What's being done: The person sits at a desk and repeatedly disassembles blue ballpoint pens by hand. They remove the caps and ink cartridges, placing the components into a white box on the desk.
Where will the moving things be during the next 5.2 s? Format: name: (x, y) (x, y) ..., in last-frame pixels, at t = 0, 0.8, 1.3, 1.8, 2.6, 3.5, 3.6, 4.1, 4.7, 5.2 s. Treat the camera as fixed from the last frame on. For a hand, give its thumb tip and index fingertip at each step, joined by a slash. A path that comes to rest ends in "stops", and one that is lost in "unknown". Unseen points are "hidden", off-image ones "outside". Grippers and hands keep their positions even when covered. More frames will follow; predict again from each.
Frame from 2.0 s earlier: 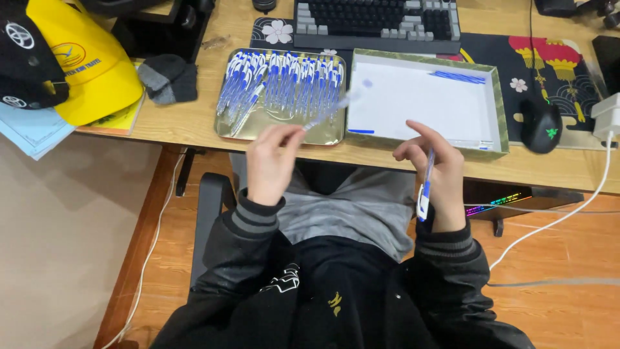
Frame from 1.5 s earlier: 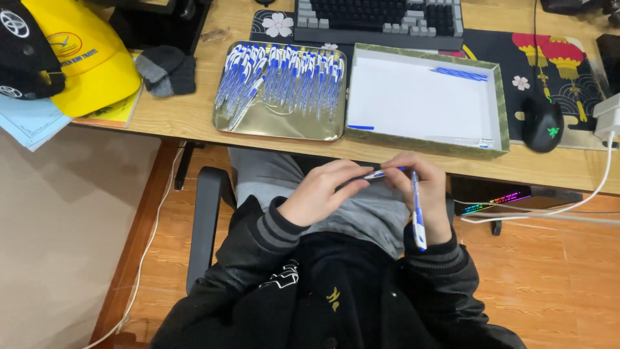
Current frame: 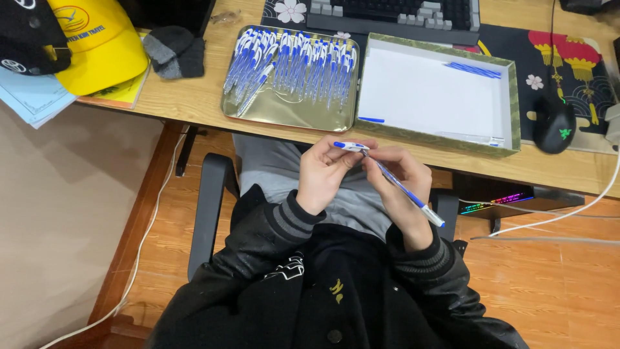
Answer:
blue and white ballpoint pen: (408, 193) (421, 194) (408, 116) (393, 130) (382, 187) (474, 114) (483, 126) (476, 141) (433, 146) (400, 46)
clear pen barrel with white clip: (356, 149) (374, 154) (366, 145) (369, 154) (370, 136) (453, 93) (455, 112) (464, 130) (470, 129) (470, 129)
small blue pen cap: (338, 144) (389, 147) (384, 95) (364, 110) (369, 118) (369, 118) (369, 118) (369, 118) (369, 118) hidden
tiny metal spring: hidden hidden hidden hidden hidden (387, 106) (389, 108) (389, 106) (382, 118) (396, 71)
left hand: (363, 152)/(361, 141) (372, 157)/(375, 147) (366, 151)/(367, 140) (372, 156)/(372, 143) (349, 137)/(359, 137) (355, 144)/(366, 146) (358, 145)/(366, 147) (358, 145)/(366, 147) (357, 144)/(366, 148) (353, 141)/(362, 148)
right hand: (366, 159)/(371, 154) (381, 146)/(378, 143) (385, 99)/(383, 92) (362, 109)/(357, 101) (351, 144)/(353, 135) (463, 99)/(464, 98) (485, 110)/(473, 116) (464, 124)/(460, 123) (383, 113)/(377, 112) (394, 49)/(399, 48)

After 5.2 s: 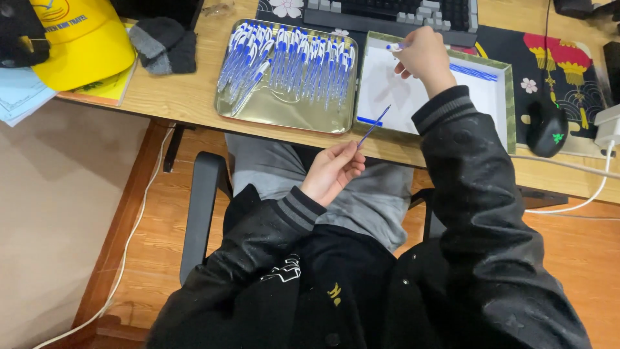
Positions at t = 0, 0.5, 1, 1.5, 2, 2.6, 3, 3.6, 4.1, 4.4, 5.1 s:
blue and white ballpoint pen: (400, 47) (366, 50) (367, 58) (401, 119) (471, 86) (460, 90) (467, 91) (450, 143) (432, 163) (430, 163) (426, 158)
blue ink cartridge: (374, 126) (370, 126) (372, 126) (339, 116) (466, 56) (459, 70) (459, 70) (473, 76) stops
left hand: (353, 145)/(361, 151) (352, 144)/(358, 149) (352, 144)/(359, 147) (337, 136)/(346, 138) (344, 140)/(352, 139) (350, 135)/(364, 114) (342, 136)/(363, 120) (328, 137)/(320, 132) (328, 138)/(322, 136) (329, 138)/(322, 138) (260, 94)/(257, 85)
right hand: (394, 50)/(399, 48) (374, 49)/(378, 56) (378, 70)/(371, 61) (361, 88)/(346, 87) (467, 63)/(470, 65) (460, 79)/(455, 76) (472, 82)/(466, 78) (436, 133)/(436, 119) (423, 149)/(429, 140) (423, 148)/(429, 141) (420, 135)/(426, 126)

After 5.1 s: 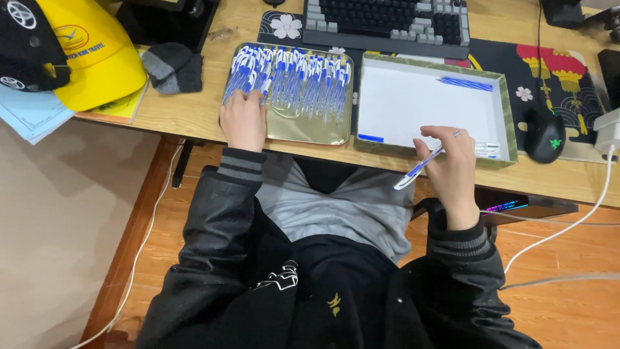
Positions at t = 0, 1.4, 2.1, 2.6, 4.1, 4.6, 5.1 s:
blue and white ballpoint pen: (423, 164) (422, 206) (437, 217) (414, 208) (407, 208) (417, 212) (429, 166)
clear pen barrel with white clip: hidden (381, 174) (362, 168) (367, 165) (361, 164) (374, 175) (370, 166)
small blue pen cap: hidden hidden (369, 165) (353, 157) (353, 160) (386, 173) (405, 119)
left hand: (263, 107)/(260, 99) (373, 182)/(381, 167) (366, 173)/(369, 159) (364, 167)/(368, 150) (361, 167)/(359, 152) (375, 177)/(379, 165) (370, 173)/(371, 159)
right hand: (417, 141)/(421, 132) (394, 167)/(392, 162) (420, 175)/(389, 158) (382, 176)/(384, 169) (386, 167)/(375, 163) (392, 170)/(390, 165) (404, 118)/(404, 115)

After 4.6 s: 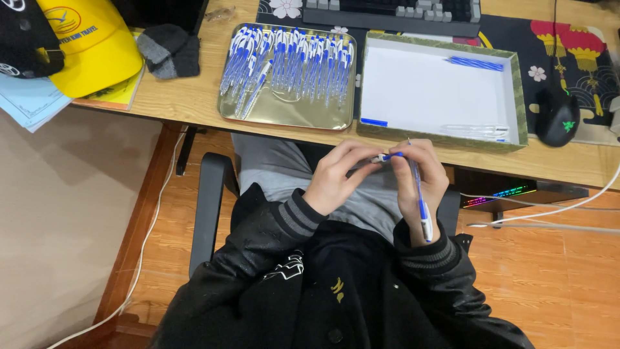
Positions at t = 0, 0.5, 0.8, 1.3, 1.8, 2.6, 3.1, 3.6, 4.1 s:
blue and white ballpoint pen: (420, 197) (434, 150) (398, 126) (394, 127) (405, 112) (442, 83) (411, 98) (397, 128) (440, 96)
clear pen barrel with white clip: (377, 159) (372, 151) (374, 152) (376, 153) (372, 150) (374, 183) (372, 177) (361, 138) (407, 100)
small blue pen cap: (388, 157) (409, 100) (373, 109) (367, 117) (374, 119) stops
left hand: (377, 162)/(382, 149) (373, 158)/(374, 143) (375, 160)/(376, 146) (375, 161)/(377, 148) (371, 158)/(374, 136) (367, 153)/(370, 143) (363, 150)/(366, 140) (324, 123)/(332, 116) (352, 143)/(360, 139)
right hand: (395, 154)/(393, 149) (408, 100)/(408, 97) (376, 113)/(372, 108) (371, 122)/(367, 109) (370, 99)/(365, 103) (420, 84)/(411, 79) (403, 102)/(393, 100) (370, 141)/(368, 122) (404, 106)/(404, 95)

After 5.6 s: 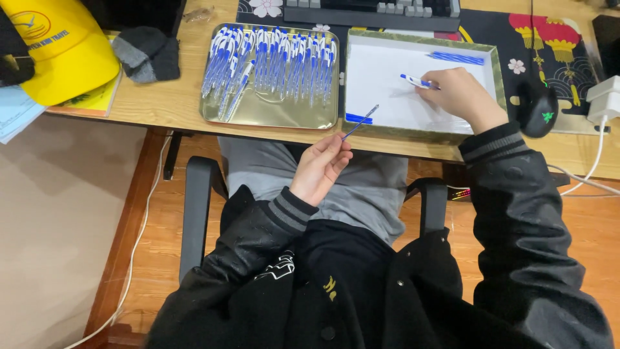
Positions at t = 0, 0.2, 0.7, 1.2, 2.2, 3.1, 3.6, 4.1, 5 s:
blue and white ballpoint pen: (423, 83) (412, 80) (434, 80) (467, 105) (384, 43) (375, 28) (360, 32) (373, 39) (444, 65)
clear pen barrel with white clip: (424, 96) (416, 94) (426, 90) (459, 122) hidden hidden hidden hidden (455, 121)
blue ink cartridge: (360, 123) (357, 123) (358, 123) (362, 125) (350, 127) (353, 148) (354, 150) (323, 106) (438, 57)
tiny metal spring: (374, 109) (374, 109) (375, 109) (375, 112) (377, 69) (363, 54) (354, 50) (353, 52) (350, 56)
left hand: (337, 140)/(345, 136) (336, 141)/(344, 136) (336, 141)/(345, 136) (336, 142)/(345, 138) (340, 144)/(349, 141) (353, 158)/(362, 158) (351, 158)/(361, 157) (320, 135)/(328, 130) (329, 134)/(341, 140)
right hand: (418, 89)/(428, 92) (407, 84)/(416, 87) (432, 87)/(437, 79) (454, 115)/(472, 104) (376, 57)/(379, 66) (373, 44)/(367, 46) (355, 45)/(352, 46) (347, 59)/(331, 64) (449, 73)/(450, 64)

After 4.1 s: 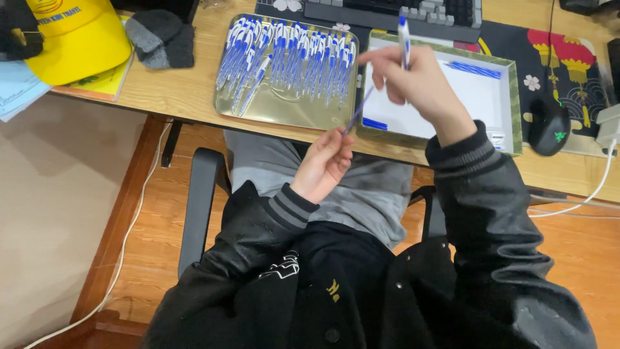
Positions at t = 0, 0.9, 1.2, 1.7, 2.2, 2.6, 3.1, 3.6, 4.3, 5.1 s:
blue and white ballpoint pen: (404, 45) (462, 75) (470, 70) (487, 61) (470, 65) (455, 115) (419, 181) (407, 182) (380, 179) (418, 187)
blue ink cartridge: (357, 111) (469, 68) (466, 71) (483, 76) stops
blue and white ballpoint pen: (255, 86) (255, 86) (255, 86) (255, 86) (252, 80) (278, 73) (381, 177) (361, 159) (370, 166) (348, 149)
left hand: (336, 136)/(344, 132) (346, 137)/(357, 144) (344, 137)/(350, 144) (270, 93)/(270, 88) (247, 86)/(241, 88) (267, 85)/(266, 81) (378, 180)/(388, 172) (365, 168)/(365, 143) (372, 174)/(374, 150) (339, 139)/(342, 128)
right hand: (375, 63)/(357, 66) (466, 83)/(468, 74) (471, 78)/(475, 70) (479, 65)/(482, 64) (454, 62)/(452, 78) (431, 107)/(422, 102) (384, 166)/(379, 163) (408, 181)/(392, 195) (364, 185)/(381, 190) (397, 172)/(376, 163)

